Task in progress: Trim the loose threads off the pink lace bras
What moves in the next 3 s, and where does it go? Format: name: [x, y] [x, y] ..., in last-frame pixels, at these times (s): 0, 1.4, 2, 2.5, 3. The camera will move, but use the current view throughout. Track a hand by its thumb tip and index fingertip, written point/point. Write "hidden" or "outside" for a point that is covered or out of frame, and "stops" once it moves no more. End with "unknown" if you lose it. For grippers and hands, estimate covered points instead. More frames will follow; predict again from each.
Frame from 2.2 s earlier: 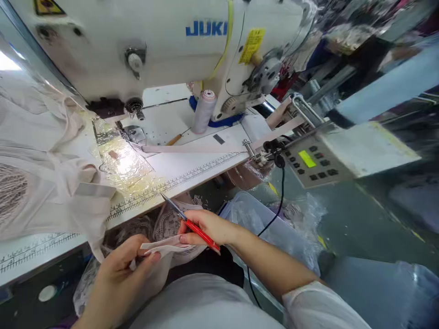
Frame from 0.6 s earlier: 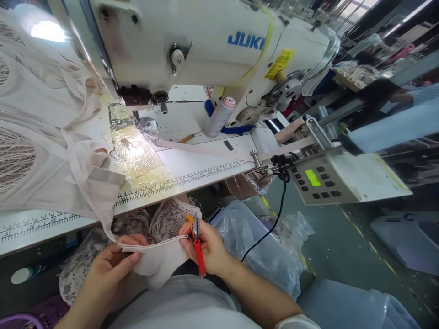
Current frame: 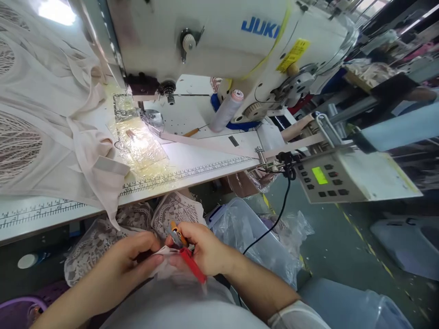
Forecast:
red and orange scissors: [185, 253] [204, 247] [208, 246] stops
pink lace bra: [163, 270] [163, 263] [163, 259] [165, 257] [163, 253]
left hand: [164, 251]/[156, 268] [169, 237]/[163, 252] [170, 231]/[163, 244] [169, 231]/[162, 244] [166, 231]/[166, 243]
right hand: [165, 270]/[178, 251] [199, 275]/[215, 250] [203, 281]/[216, 251] [200, 268]/[217, 250] [184, 260]/[212, 242]

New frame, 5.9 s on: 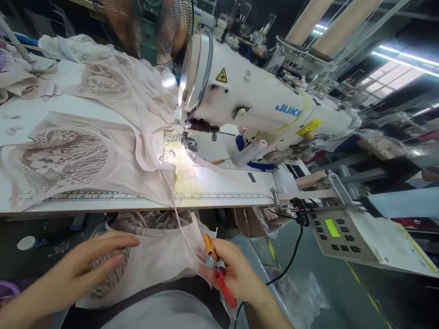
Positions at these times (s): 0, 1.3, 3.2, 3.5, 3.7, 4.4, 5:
red and orange scissors: [218, 268] [202, 239] [218, 239] [204, 250] [210, 245] [207, 259] [206, 250]
pink lace bra: [147, 263] [108, 272] [175, 247] [184, 256] [182, 254] [165, 259] [164, 252]
left hand: [127, 258]/[140, 246] [166, 251]/[159, 267] [192, 246]/[191, 257] [193, 265]/[209, 270] [192, 253]/[193, 261] [156, 259]/[157, 260] [187, 261]/[175, 280]
right hand: [198, 268]/[213, 267] [200, 268]/[212, 238] [203, 245]/[207, 246] [203, 264]/[210, 253] [201, 256]/[205, 248] [200, 263]/[203, 257] [192, 259]/[197, 253]

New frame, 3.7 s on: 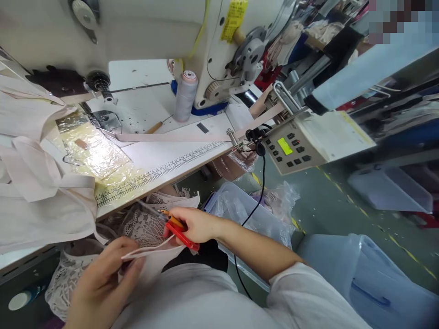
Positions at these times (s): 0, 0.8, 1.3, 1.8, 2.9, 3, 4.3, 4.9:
red and orange scissors: [176, 228] [171, 246] [162, 242] [153, 256] [152, 261] [159, 251] [205, 241] [209, 241]
pink lace bra: [127, 270] [114, 283] [100, 284] [96, 281] [88, 294] [87, 293] [102, 281] [103, 278]
left hand: [144, 257]/[148, 265] [109, 284]/[114, 281] [140, 270]/[136, 293] [127, 258]/[125, 280] [130, 250]/[135, 258] [131, 249]/[134, 256] [166, 250]/[165, 264] [162, 245]/[160, 258]
right hand: [168, 244]/[170, 233] [165, 254]/[166, 248] [146, 263]/[154, 251] [125, 296]/[147, 256] [123, 291]/[141, 237] [135, 269]/[144, 243] [205, 278]/[213, 241] [211, 263]/[217, 240]

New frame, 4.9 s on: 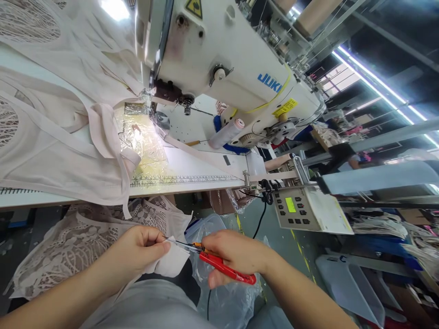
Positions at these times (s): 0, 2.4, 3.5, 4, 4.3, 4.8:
red and orange scissors: [209, 258] [280, 215] [163, 165] [181, 265] [175, 254] [164, 235]
pink lace bra: [103, 251] [42, 263] [127, 215] stops
pink lace bra: [38, 142] [38, 142] outside [76, 291] [62, 293] [30, 306]
right hand: [205, 280]/[219, 260] [255, 207]/[250, 216] [129, 186]/[146, 181] [161, 285]/[173, 274] unknown

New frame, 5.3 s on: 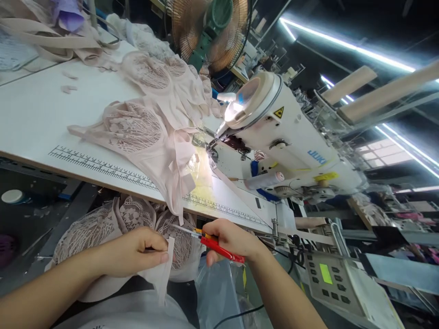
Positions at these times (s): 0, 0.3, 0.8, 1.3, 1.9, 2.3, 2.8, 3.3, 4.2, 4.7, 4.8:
red and orange scissors: [209, 241] [212, 249] [213, 244] [219, 245] [226, 246] [211, 252] [214, 254] [217, 256] [217, 262] [230, 266] [229, 266]
pink lace bra: [113, 260] [155, 246] [192, 250] [195, 245] [184, 241] [168, 242] [180, 242] [165, 242] [170, 243] [180, 244] [180, 244]
left hand: [170, 256]/[158, 275] [195, 254]/[214, 269] [201, 259]/[225, 265] [198, 249]/[214, 253] [205, 244]/[202, 245] [199, 250]/[201, 257] [201, 253]/[205, 261] [200, 255]/[202, 265] [201, 249]/[198, 259] [196, 243]/[195, 245] [190, 243]/[189, 244]
right hand: [200, 270]/[216, 244] [200, 272]/[195, 257] [200, 258]/[206, 250] unknown

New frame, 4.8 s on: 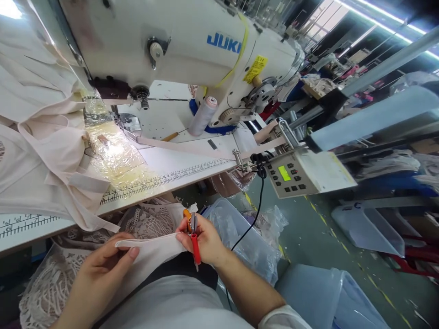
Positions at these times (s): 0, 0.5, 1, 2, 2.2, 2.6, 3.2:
red and orange scissors: [193, 235] [180, 246] [180, 248] [187, 248] [187, 249] [197, 250] [204, 255]
pink lace bra: [103, 274] [109, 280] [95, 281] [77, 285] [79, 283] [69, 290] [67, 288]
left hand: [137, 248]/[139, 249] [125, 275]/[128, 244] [151, 244]/[148, 258] [153, 246]/[151, 252] [153, 247]/[152, 251] [166, 249]/[161, 260] [166, 244]/[160, 257]
right hand: [173, 237]/[182, 233] [167, 250]/[173, 245] [156, 273]/[169, 247] [167, 257]/[168, 242] [169, 253]/[176, 250] [188, 282]/[199, 253] [197, 287]/[211, 256]

